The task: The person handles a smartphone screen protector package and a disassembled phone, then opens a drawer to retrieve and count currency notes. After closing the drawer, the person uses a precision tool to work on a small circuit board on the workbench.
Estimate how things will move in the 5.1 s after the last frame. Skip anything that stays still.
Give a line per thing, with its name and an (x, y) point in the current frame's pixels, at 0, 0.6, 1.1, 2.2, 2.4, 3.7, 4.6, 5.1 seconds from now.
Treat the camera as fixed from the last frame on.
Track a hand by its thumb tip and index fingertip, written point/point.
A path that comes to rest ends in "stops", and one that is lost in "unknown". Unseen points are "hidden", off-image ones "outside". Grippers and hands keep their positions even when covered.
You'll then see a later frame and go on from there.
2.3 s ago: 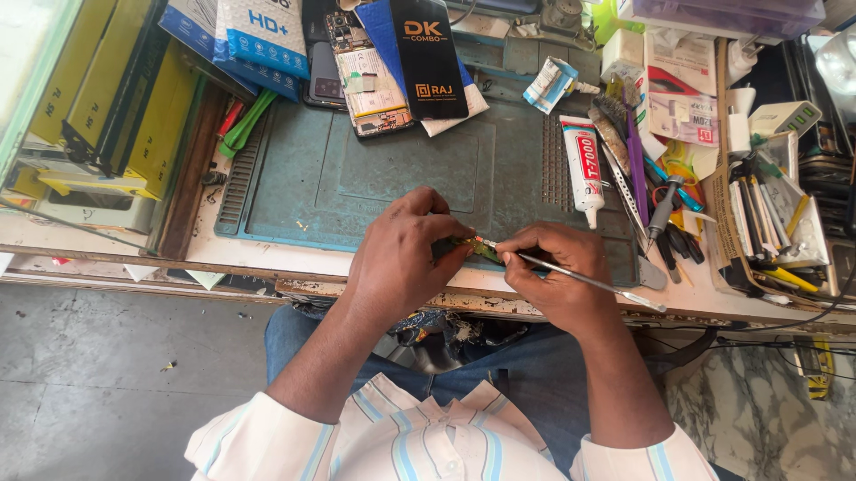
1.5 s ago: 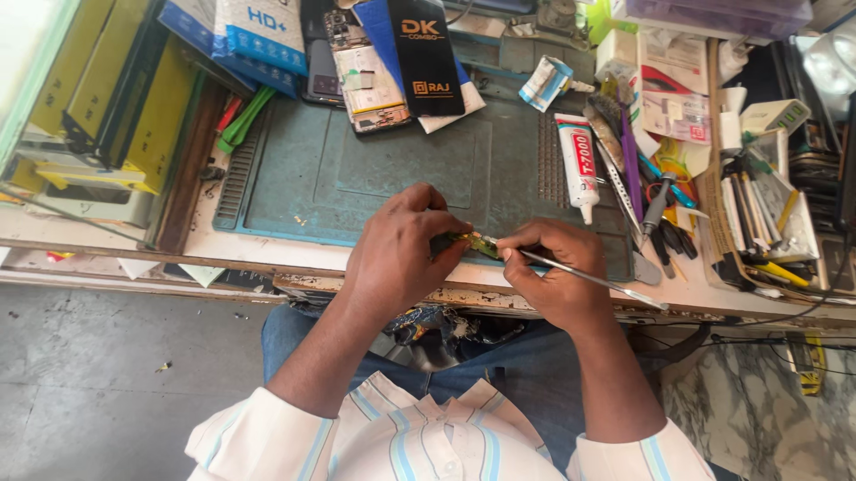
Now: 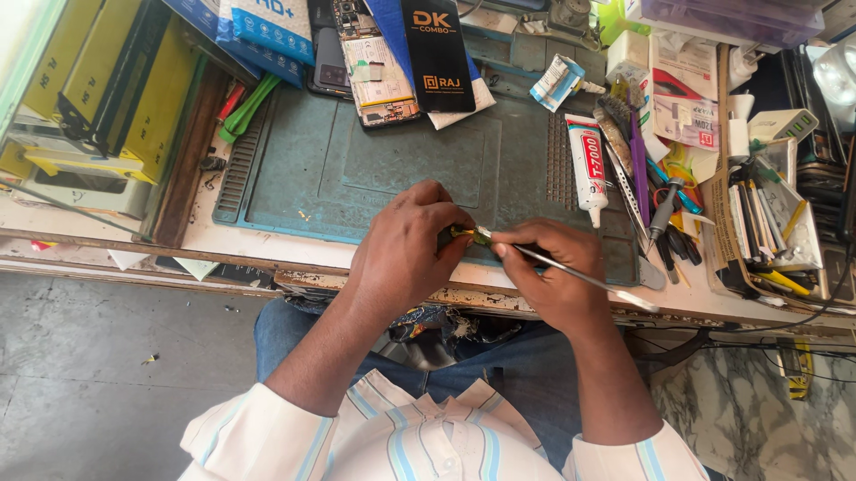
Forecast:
thin metal precision scraper tool: (567, 269) (568, 273) (567, 271) (570, 262) (566, 264) (573, 263) (570, 269) (609, 257)
right hand: (497, 247)/(493, 235) (498, 249)/(492, 238) (500, 246)/(496, 236) (506, 245)/(501, 237) (501, 247)/(496, 237) (509, 244)/(505, 237) (507, 246)/(506, 240) (553, 227)/(548, 215)

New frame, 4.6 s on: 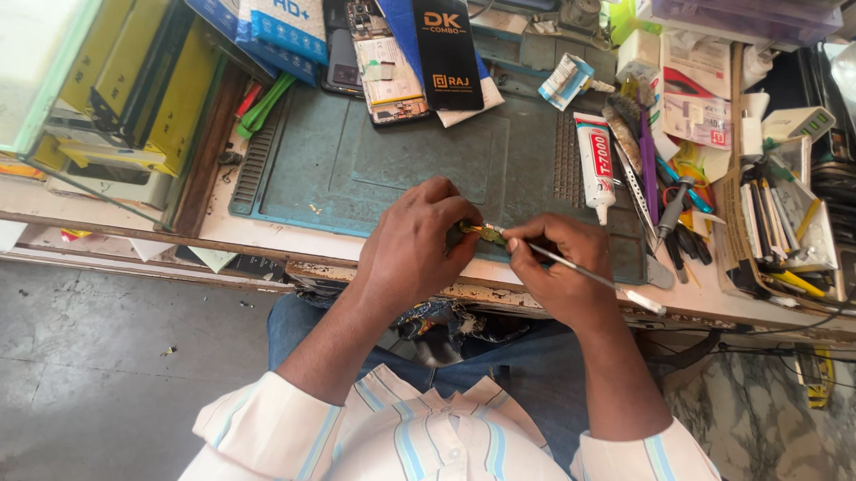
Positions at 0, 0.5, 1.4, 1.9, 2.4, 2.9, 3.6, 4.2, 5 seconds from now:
thin metal precision scraper tool: (575, 267) (615, 255) (594, 267) (595, 273) (585, 271) (593, 271) (601, 268) (598, 267) (577, 220)
left hand: (465, 241)/(469, 224) (467, 239)/(469, 224) (478, 239)/(475, 225) (476, 239)/(474, 223) (480, 239)/(475, 223) (478, 239)/(473, 223) (479, 240)/(474, 226) (479, 239)/(474, 225) (487, 229)/(486, 214)
right hand: (512, 244)/(511, 238) (558, 225)/(554, 213) (524, 246)/(519, 241) (524, 248)/(520, 244) (522, 249)/(522, 244) (520, 250)/(518, 246) (527, 248)/(526, 243) (528, 249)/(528, 248) (553, 221)/(554, 222)

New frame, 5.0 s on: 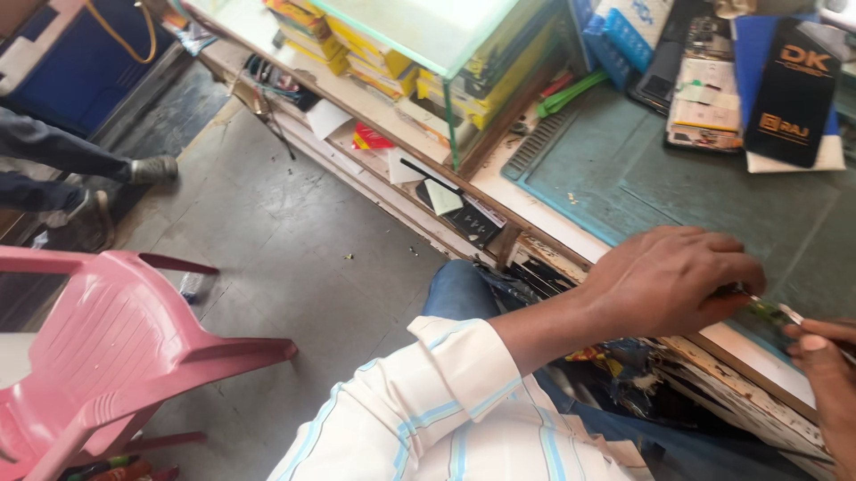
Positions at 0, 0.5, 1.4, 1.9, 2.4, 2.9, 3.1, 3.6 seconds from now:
thin metal precision scraper tool: (845, 351) outside (840, 401) (835, 403) (822, 399) (825, 400) (822, 393) (829, 403)
small green circuit board: (758, 307) (755, 300) (734, 295) stops
left hand: (746, 303)/(751, 288) (732, 301)/(753, 283) (708, 297)/(724, 283) stops
right hand: (806, 336)/(804, 337) (809, 344)/(816, 332) (755, 333)/(765, 324) (757, 334)/(769, 326) (757, 335)/(772, 329) (753, 330)/(767, 326) stops

